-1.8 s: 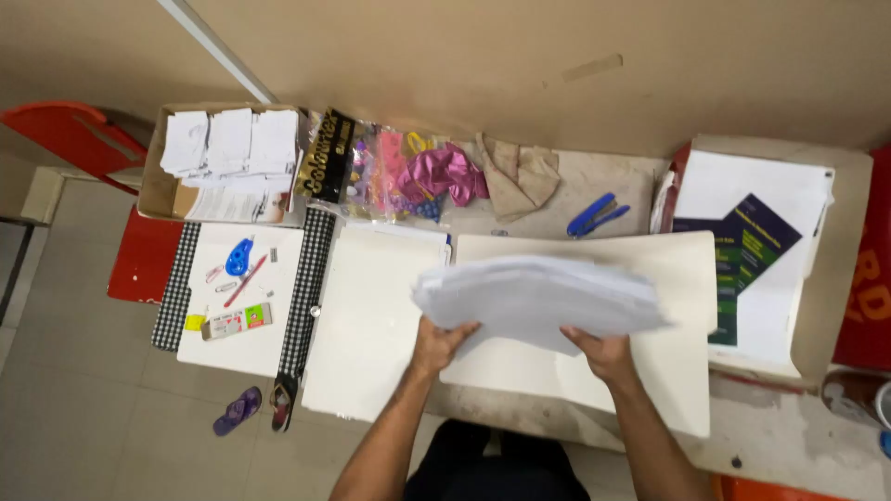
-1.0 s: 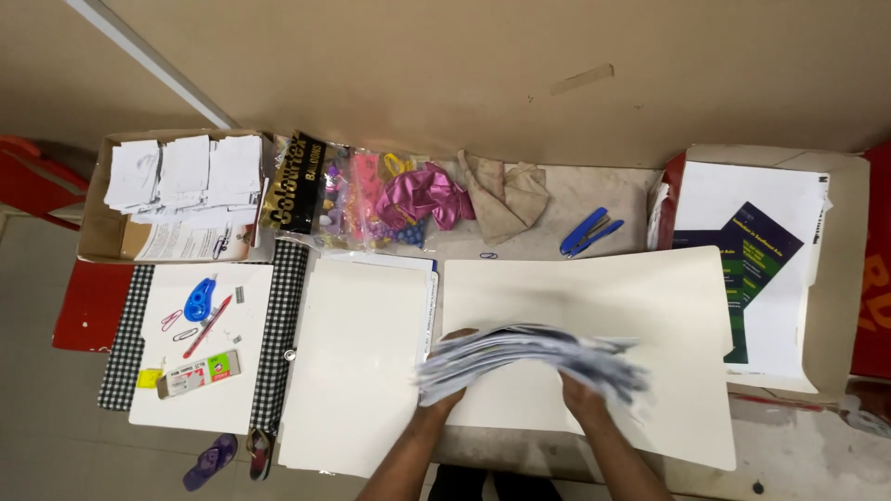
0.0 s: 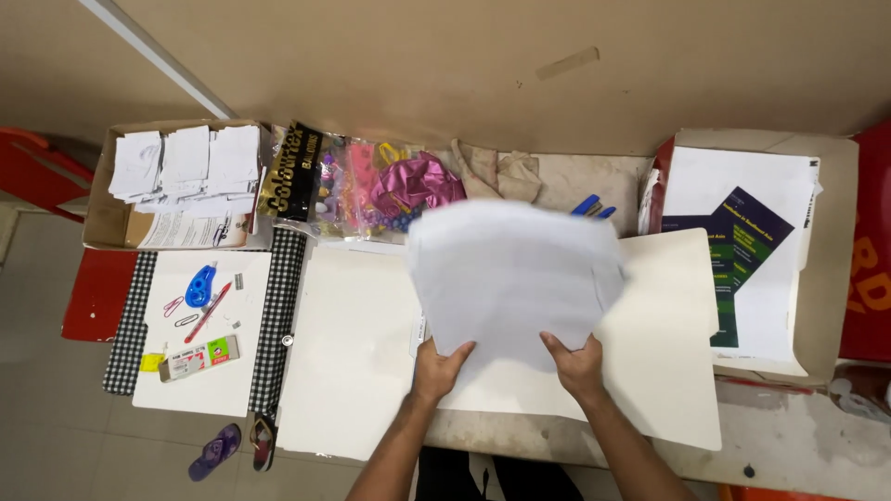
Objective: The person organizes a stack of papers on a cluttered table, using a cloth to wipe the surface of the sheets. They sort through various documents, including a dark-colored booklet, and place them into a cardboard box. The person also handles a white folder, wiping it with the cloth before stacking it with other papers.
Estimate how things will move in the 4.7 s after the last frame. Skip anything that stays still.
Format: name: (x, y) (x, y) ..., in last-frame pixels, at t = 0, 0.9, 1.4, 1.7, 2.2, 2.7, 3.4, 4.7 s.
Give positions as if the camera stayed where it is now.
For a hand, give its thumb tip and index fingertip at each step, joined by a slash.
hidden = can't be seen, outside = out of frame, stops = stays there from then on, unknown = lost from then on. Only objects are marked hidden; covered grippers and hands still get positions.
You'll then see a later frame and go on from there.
stack of white papers: (512, 289) (502, 333) (467, 325) (484, 325) (485, 328) (505, 351) (545, 322) (530, 380)
cream-white folder: (613, 341) (640, 353) (525, 335) (493, 335) (487, 340) (502, 367) (540, 363) (530, 386)
left hand: (471, 340)/(465, 334) (471, 370)/(439, 334) (465, 369)/(435, 331) (442, 345)/(433, 334) (423, 343)/(430, 341) (454, 377)/(442, 345) (474, 385)/(471, 340) (473, 373)/(467, 353)
right hand: (545, 333)/(549, 334) (670, 386)/(712, 378) (500, 394)/(507, 363) (468, 371)/(474, 347) (523, 335)/(557, 313) (534, 362)/(540, 346) (585, 374)/(583, 332) (563, 366)/(560, 351)

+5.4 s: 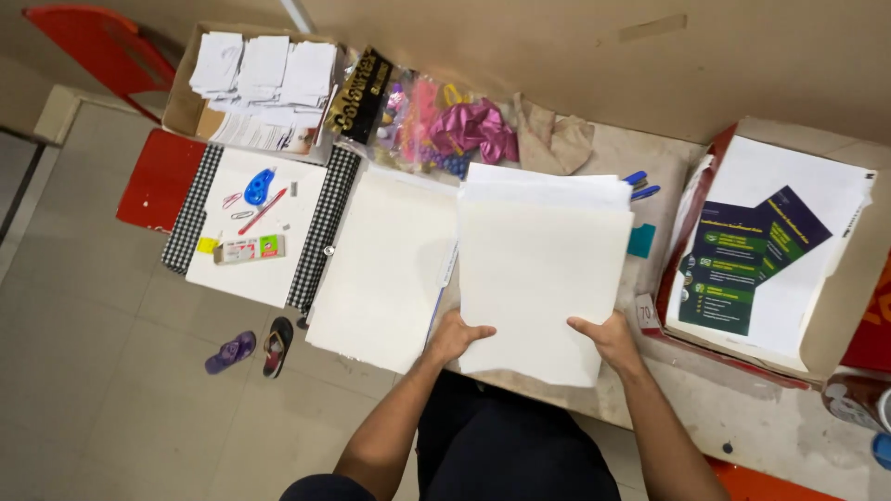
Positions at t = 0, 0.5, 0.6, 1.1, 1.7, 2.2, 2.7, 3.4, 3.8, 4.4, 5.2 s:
stack of white papers: (540, 270) (514, 304) (512, 297) (517, 284) stops
cream-white folder: (540, 288) (513, 317) (511, 313) (513, 296) stops
beige cloth: (553, 139) (553, 139) (553, 139) (553, 139) (567, 142) (558, 166) (526, 215) (499, 310) (497, 306) (501, 258) (492, 229)
left hand: (494, 328)/(486, 315) (476, 346)/(454, 317) (473, 340)/(445, 308) (475, 325)/(448, 292) (544, 173)/(558, 149) (549, 162)/(541, 156) (510, 227)/(509, 212) (488, 308)/(470, 284) (501, 326)/(499, 297) (518, 276)/(512, 245) (510, 240)/(497, 214)
right hand: (570, 320)/(575, 309) (537, 338)/(543, 338) (533, 335)/(546, 328) (528, 332)/(529, 279) (525, 339)/(531, 284) (522, 339)/(530, 284) (518, 336)/(532, 280) (517, 332)/(528, 277) (513, 334)/(528, 278) (511, 335)/(534, 279) (517, 332)/(538, 278)

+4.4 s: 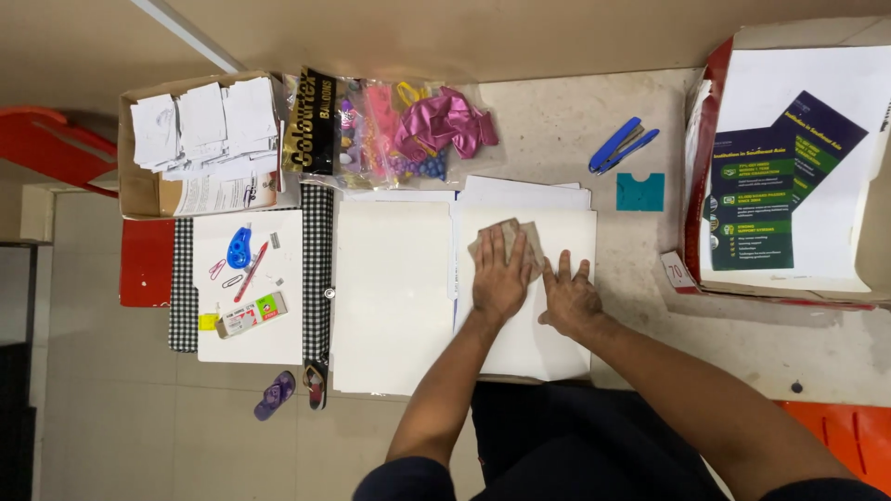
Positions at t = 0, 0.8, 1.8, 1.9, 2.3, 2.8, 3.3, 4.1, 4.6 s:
beige cloth: (504, 250) (486, 221) (497, 297) (506, 322) (521, 322) (556, 331) (569, 329) (573, 240) (543, 259)
left hand: (528, 262)/(513, 231) (509, 226)/(487, 202) (521, 307)/(500, 280) (525, 331)/(508, 301) (538, 332)/(520, 303) (575, 345)/(564, 319) (581, 348)/(573, 316) (587, 259)/(582, 224) (559, 276)/(558, 241)
right hand: (539, 324)/(547, 259) (544, 320)/(551, 256) (542, 316)/(549, 251) (542, 311)/(547, 251) (539, 288)/(550, 255) (533, 290)/(553, 246) (546, 281)/(569, 240) (604, 274)/(608, 269) (593, 281)/(596, 281)

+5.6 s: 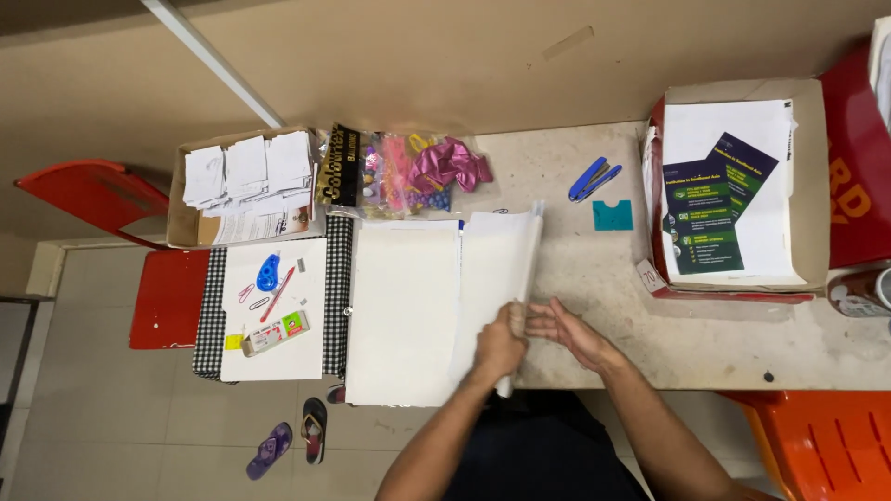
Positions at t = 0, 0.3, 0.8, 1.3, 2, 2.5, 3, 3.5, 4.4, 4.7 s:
stack of white papers: (498, 295) (473, 278) (490, 313) (538, 309) (544, 296) stops
cream-white folder: (501, 301) (470, 286) (484, 322) (533, 320) (541, 305) stops
beige cloth: (517, 319) (428, 302) (416, 330) (466, 328) (497, 278) (496, 254) (539, 249) (565, 261) (521, 295) (505, 279)
left hand: (522, 344)/(510, 303) (449, 328)/(448, 285) (432, 358)/(430, 315) (496, 345)/(470, 319) (524, 286)/(500, 263) (522, 260)/(500, 239) (565, 260)/(545, 235) (589, 273)/(576, 244) (548, 305)/(538, 277) (524, 291)/(510, 264)
right hand: (553, 299)/(528, 310) (504, 297)/(509, 297) (531, 329)/(531, 318) (572, 329)/(580, 310) (576, 315)/(578, 304) stops

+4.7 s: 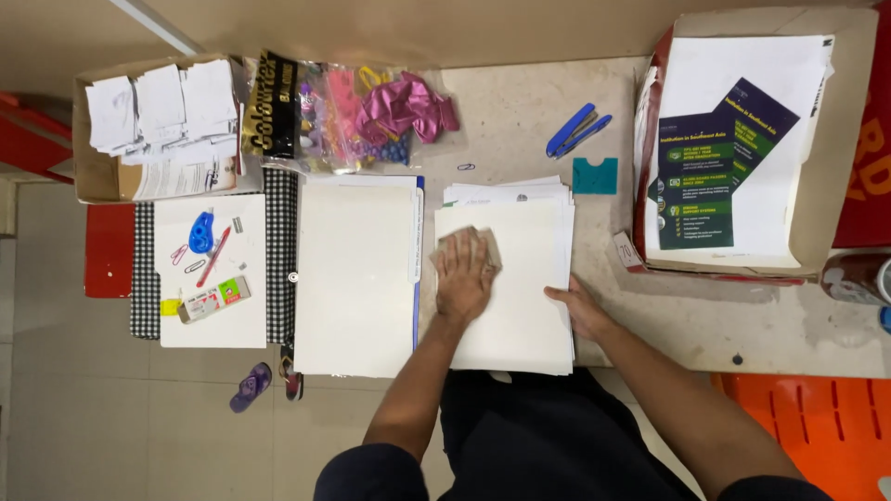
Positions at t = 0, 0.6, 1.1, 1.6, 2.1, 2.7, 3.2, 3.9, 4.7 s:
stack of white papers: (507, 276) (507, 276) (507, 276) (507, 276) (507, 276) (507, 276) (507, 276) (504, 281) (581, 278)
cream-white folder: (503, 287) (503, 287) (503, 287) (503, 287) (503, 287) (503, 287) (503, 287) (498, 292) (562, 300)
beige cloth: (466, 253) (477, 294) (497, 283) (486, 303) (468, 332) (471, 278) (458, 252) (453, 343) (474, 292)
left hand: (487, 267)/(473, 236) (508, 318)/(502, 284) (527, 307)/(519, 273) (517, 328)/(510, 294) (489, 351)/(481, 317) (500, 297)/(490, 262) (488, 266)/(472, 234) (469, 358)/(458, 326) (482, 279)/(465, 250)
right hand: (542, 288)/(547, 276) (542, 288)/(545, 275) (569, 263)/(546, 267) (540, 283)/(540, 272) (538, 282)/(539, 270) (553, 265)/(542, 274) (545, 274)/(542, 276) (535, 283)/(537, 271) (616, 309)/(631, 296)

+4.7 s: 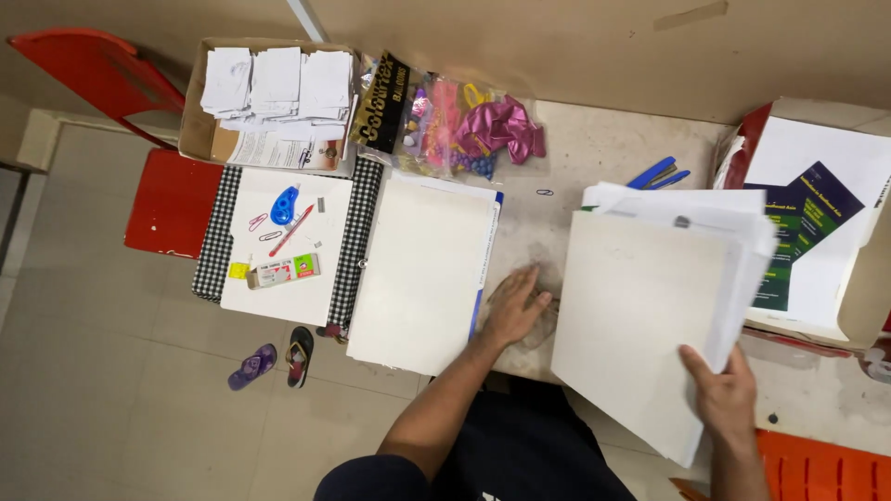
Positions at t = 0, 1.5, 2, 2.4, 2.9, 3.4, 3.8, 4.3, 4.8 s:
stack of white papers: (665, 315) (432, 276) (412, 278) stops
cream-white folder: (643, 331) (420, 278) (401, 280) stops
beige cloth: (526, 309) (538, 307) (526, 315) (568, 211) (576, 195) stops
dark blue-green leaflets: (799, 230) (799, 230) (799, 230) (799, 230) (803, 242) (798, 238) (834, 260) (855, 282) (748, 275)
left hand: (549, 297)/(534, 267) (452, 304)/(447, 279) (536, 334)/(540, 313) (601, 249)/(583, 219) (797, 304)/(773, 254) (768, 282)/(747, 236) (792, 275)/(768, 230) (801, 281)/(793, 251) (692, 267)/(687, 257)
right hand: (686, 351)/(696, 342) (506, 333)/(522, 312) (601, 319)/(602, 303) (780, 296)/(800, 281) (835, 269)/(842, 262) (817, 255)/(814, 249) (832, 265)/(827, 259) (859, 293)/(864, 273) (786, 276)/(777, 260)

